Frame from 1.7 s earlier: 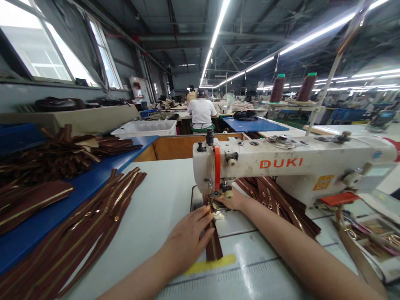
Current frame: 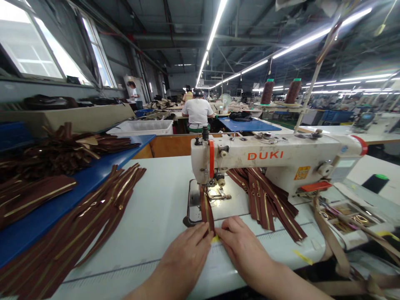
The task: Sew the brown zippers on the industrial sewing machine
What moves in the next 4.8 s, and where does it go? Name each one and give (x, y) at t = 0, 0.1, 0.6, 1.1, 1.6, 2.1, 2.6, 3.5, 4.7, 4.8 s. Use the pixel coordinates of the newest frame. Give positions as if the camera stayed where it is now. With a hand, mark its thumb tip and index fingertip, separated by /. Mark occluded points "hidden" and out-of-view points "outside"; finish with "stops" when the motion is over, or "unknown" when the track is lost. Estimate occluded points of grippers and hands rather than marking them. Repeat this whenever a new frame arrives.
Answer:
brown zipper with gold teeth: (206, 208) (207, 209) (206, 210) (207, 208) (207, 207) (206, 208) (207, 207) (204, 196) (204, 192) (204, 191)
left hand: (206, 247)/(215, 235) (206, 247)/(215, 236) (208, 247)/(216, 239) (202, 244)/(214, 233) (208, 243)/(221, 235) (206, 244)/(218, 238) (205, 245)/(218, 235) (205, 226)/(213, 220) (203, 213)/(206, 204) (202, 210)/(206, 202)
right hand: (219, 239)/(215, 242) (219, 238)/(214, 242) (218, 241)/(213, 243) (220, 245)/(214, 241) (224, 243)/(217, 243) (213, 210)/(210, 211) (211, 218)/(212, 221) (210, 208)/(211, 210) stops

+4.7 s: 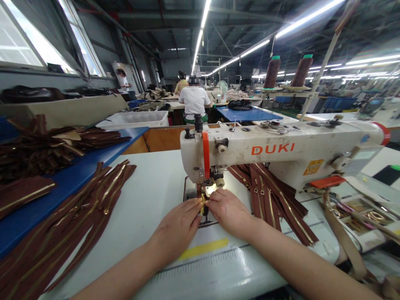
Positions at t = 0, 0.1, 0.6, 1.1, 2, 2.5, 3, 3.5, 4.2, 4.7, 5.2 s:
brown zipper with gold teeth: (200, 192) (200, 190) (200, 188) (200, 188) (181, 189) (146, 273) (142, 248) (132, 247) stops
left hand: (199, 216)/(204, 205) (199, 213)/(203, 203) (198, 204)/(203, 197) (199, 201)/(204, 195) (190, 224)/(196, 228) (152, 263)/(139, 276) (153, 241)/(158, 232) (191, 220)/(200, 223) (187, 219)/(197, 221) (187, 222)/(203, 219) (189, 224)/(203, 219)
right hand: (208, 209)/(208, 210) (208, 207)/(208, 209) (209, 206)/(209, 208) (209, 205)/(209, 208) (218, 233)/(208, 225) (202, 232)/(214, 231) (195, 209)/(198, 215) (211, 207)/(202, 205) (209, 208)/(207, 214) (210, 208)/(210, 212) (209, 208)/(209, 210)

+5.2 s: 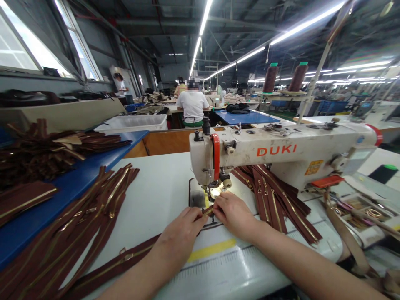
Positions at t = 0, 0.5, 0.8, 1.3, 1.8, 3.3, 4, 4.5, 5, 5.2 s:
brown zipper with gold teeth: (140, 251) (211, 266) (209, 267) (211, 264) (215, 259) (214, 248) (218, 255) (222, 250) (221, 247) (221, 245)
left hand: (196, 225)/(210, 220) (208, 232)/(218, 233) (205, 234)/(217, 227) (206, 236)/(216, 225) (208, 222)/(216, 212) (206, 213)/(213, 206) (212, 242)/(222, 228) (232, 283)/(235, 262) (231, 275)/(237, 263) (231, 274)/(237, 269)
right hand: (215, 209)/(215, 211) (213, 209)/(213, 212) (213, 208)/(212, 212) (218, 210)/(216, 214) (215, 223)/(216, 226) (216, 215)/(215, 215) (224, 223)/(222, 228) (231, 243)/(226, 253) (230, 243)/(224, 252) (228, 245)/(223, 251)

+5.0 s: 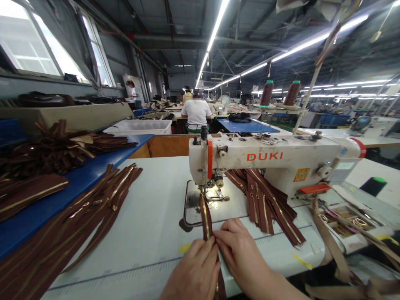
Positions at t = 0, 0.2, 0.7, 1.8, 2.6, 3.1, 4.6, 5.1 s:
brown zipper with gold teeth: (211, 242) (210, 240) (209, 241) (212, 257) (212, 259) (212, 255) (202, 242) (188, 246)
left hand: (217, 265)/(224, 257) (217, 264)/(223, 262) (211, 263)/(222, 264) (206, 237)/(216, 238) (203, 241)/(214, 235) (203, 241)/(212, 236) (203, 216)/(207, 207) (190, 273)/(193, 239)
right hand: (219, 239)/(213, 247) (217, 241)/(212, 246) (216, 251)/(212, 246) (220, 246)/(216, 246) (220, 248)/(215, 243) (219, 247)/(215, 243) (214, 208)/(210, 207) (214, 211)/(205, 208)

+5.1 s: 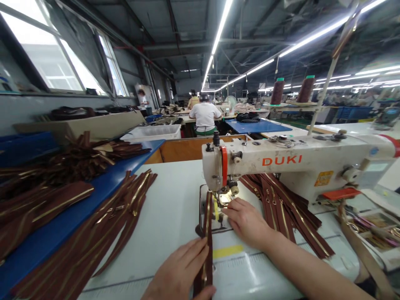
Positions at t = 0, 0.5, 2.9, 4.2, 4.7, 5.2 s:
brown zipper with gold teeth: hidden hidden (269, 243) (281, 276) (232, 254) (198, 238)
right hand: (229, 217)/(219, 214) (213, 244)/(203, 228) (270, 276)/(264, 273) (281, 262)/(264, 272) unknown

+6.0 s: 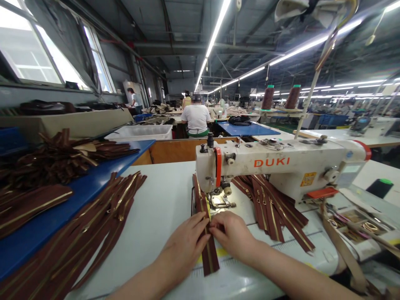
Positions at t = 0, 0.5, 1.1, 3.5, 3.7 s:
left hand: (206, 233)/(210, 221) (206, 229)/(209, 214) (205, 229)/(209, 218) (213, 225)/(214, 213) (212, 225)/(214, 213)
right hand: (213, 229)/(213, 233) (215, 223)/(209, 223) (213, 228)/(212, 229) (211, 194)/(208, 194) (211, 194)/(208, 194)

